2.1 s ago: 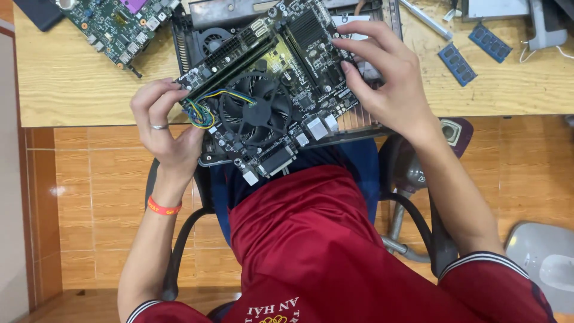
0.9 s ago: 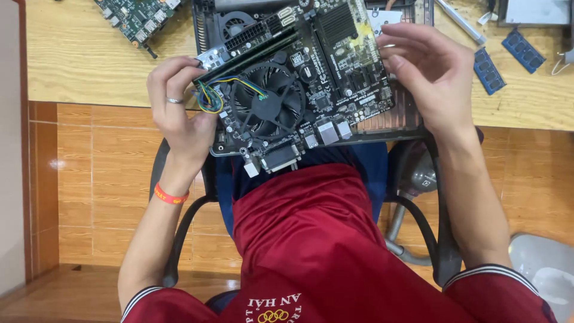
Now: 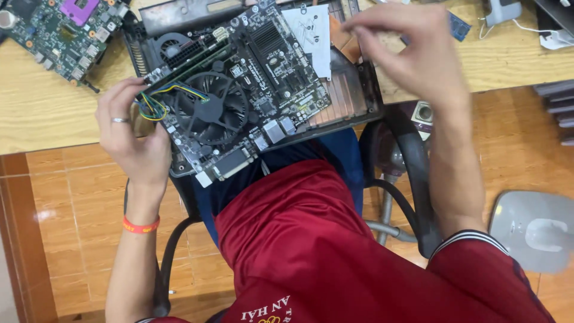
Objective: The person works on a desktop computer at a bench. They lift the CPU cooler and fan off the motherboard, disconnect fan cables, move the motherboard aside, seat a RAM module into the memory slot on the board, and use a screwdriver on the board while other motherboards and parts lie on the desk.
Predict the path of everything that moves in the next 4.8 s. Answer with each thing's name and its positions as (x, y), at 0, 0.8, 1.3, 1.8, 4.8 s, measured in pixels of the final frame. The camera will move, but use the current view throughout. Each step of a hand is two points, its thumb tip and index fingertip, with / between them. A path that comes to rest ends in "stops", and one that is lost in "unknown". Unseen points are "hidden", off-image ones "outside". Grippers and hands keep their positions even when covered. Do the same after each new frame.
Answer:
black desktop motherboard with CPU fan: (233, 92) (236, 101) (257, 106) (262, 110) (89, 140)
silver screwdriver: (384, 22) (382, 38) (346, 43) (326, 28) hidden
left hand: (149, 110)/(144, 92) (161, 113)/(150, 92) (196, 120)/(231, 133) (219, 133)/(242, 118) (86, 180)/(62, 172)
right hand: (357, 35)/(351, 25) (384, 39)/(363, 32) (344, 39)/(341, 43) (339, 45)/(331, 44) unknown

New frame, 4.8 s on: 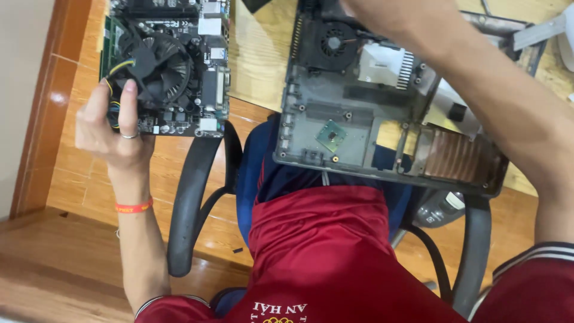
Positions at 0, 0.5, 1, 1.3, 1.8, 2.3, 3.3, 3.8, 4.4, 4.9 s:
black desktop motherboard with CPU fan: (166, 58) (174, 37) (176, 18) (174, 14) (164, 47) stops
green laptop motherboard with purple socket: hidden hidden hidden (486, 105) (418, 116) (366, 83) (363, 100) (362, 113) (362, 123) (348, 122)
silver screwdriver: hidden hidden hidden (474, 141) (435, 172) outside (531, 86) (531, 86) (531, 86) hidden
blue RAM module: outside outside outside outside outside (561, 144) (533, 132) (560, 178) (340, 69) (333, 77)
left hand: (141, 98)/(127, 83) (151, 80)/(142, 60) (184, 98)/(158, 49) (182, 111)/(151, 42) (296, 71)/(294, 33) (289, 50)/(305, 29) (302, 73)/(313, 50) (308, 76)/(318, 52) (313, 82)/(320, 66) (312, 82)/(318, 65)

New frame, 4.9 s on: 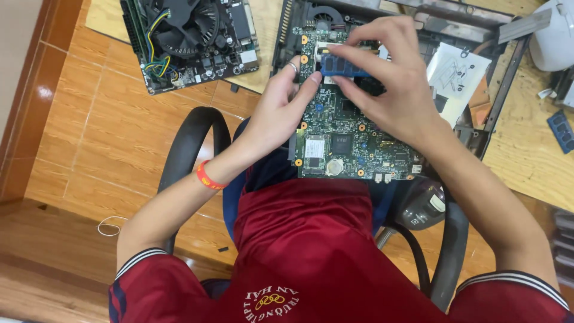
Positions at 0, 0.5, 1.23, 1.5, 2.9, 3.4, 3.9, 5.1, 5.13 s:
left hand: (320, 78)/(326, 64) (336, 96)/(335, 59) (328, 85)/(330, 59) (327, 84)/(330, 58) (324, 78)/(328, 56) (322, 77)/(328, 55) (323, 76)/(329, 54) (327, 72)/(333, 53) (327, 73)/(332, 57)
right hand: (344, 80)/(337, 50) (338, 88)/(337, 60) (341, 90)/(335, 63) (341, 89)/(335, 62) (350, 83)/(349, 53) (348, 82)/(348, 52) (350, 80)/(353, 59) unknown

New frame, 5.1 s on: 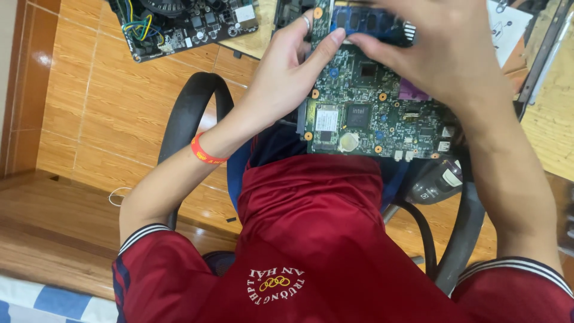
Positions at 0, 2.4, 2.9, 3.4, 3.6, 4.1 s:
right hand: (368, 51)/(375, 11) (376, 49)/(371, 36) (374, 47)/(391, 13) (396, 41)/(414, 11) (393, 42)/(398, 23) (387, 41)/(396, 30)

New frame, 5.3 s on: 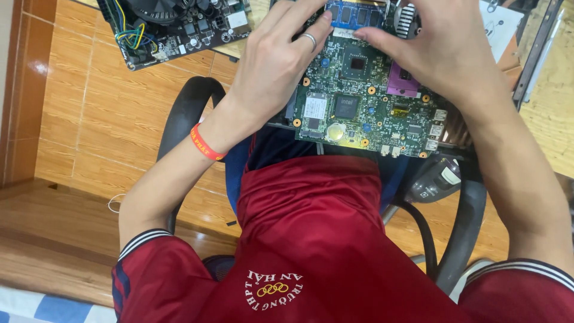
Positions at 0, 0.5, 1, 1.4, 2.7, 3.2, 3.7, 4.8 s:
green laptop motherboard with purple socket: (368, 72) (367, 69) (364, 72) (367, 71) (369, 71) (374, 73) (379, 76) (372, 75)
blue RAM module: (356, 15) (355, 12) (354, 17) (354, 16) (358, 13) (363, 14) (369, 15) (360, 15)
left hand: (317, 41)/(322, 20) (328, 27)/(320, 0) (324, 28)/(304, 16) (324, 27)/(311, 14) unknown

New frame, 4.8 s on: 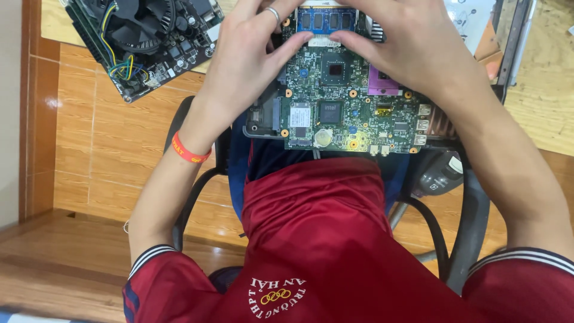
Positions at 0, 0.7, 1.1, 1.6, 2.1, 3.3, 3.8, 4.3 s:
blue RAM module: (326, 21) (326, 20) (327, 19) (325, 20) (326, 25) (329, 19) (338, 22) hidden
left hand: (307, 39)/outside (307, 40)/outside (310, 31)/(299, 10) (303, 42)/outside (287, 39)/(296, 5) (300, 41)/(296, 18) (299, 54)/(305, 12) (300, 53)/(311, 16)
right hand: (346, 43)/(349, 6) (349, 43)/(347, 5) (343, 38)/(348, 8) (352, 47)/(357, 3) (409, 33)/(406, 15) (383, 41)/(378, 21) (381, 38)/(385, 22) unknown

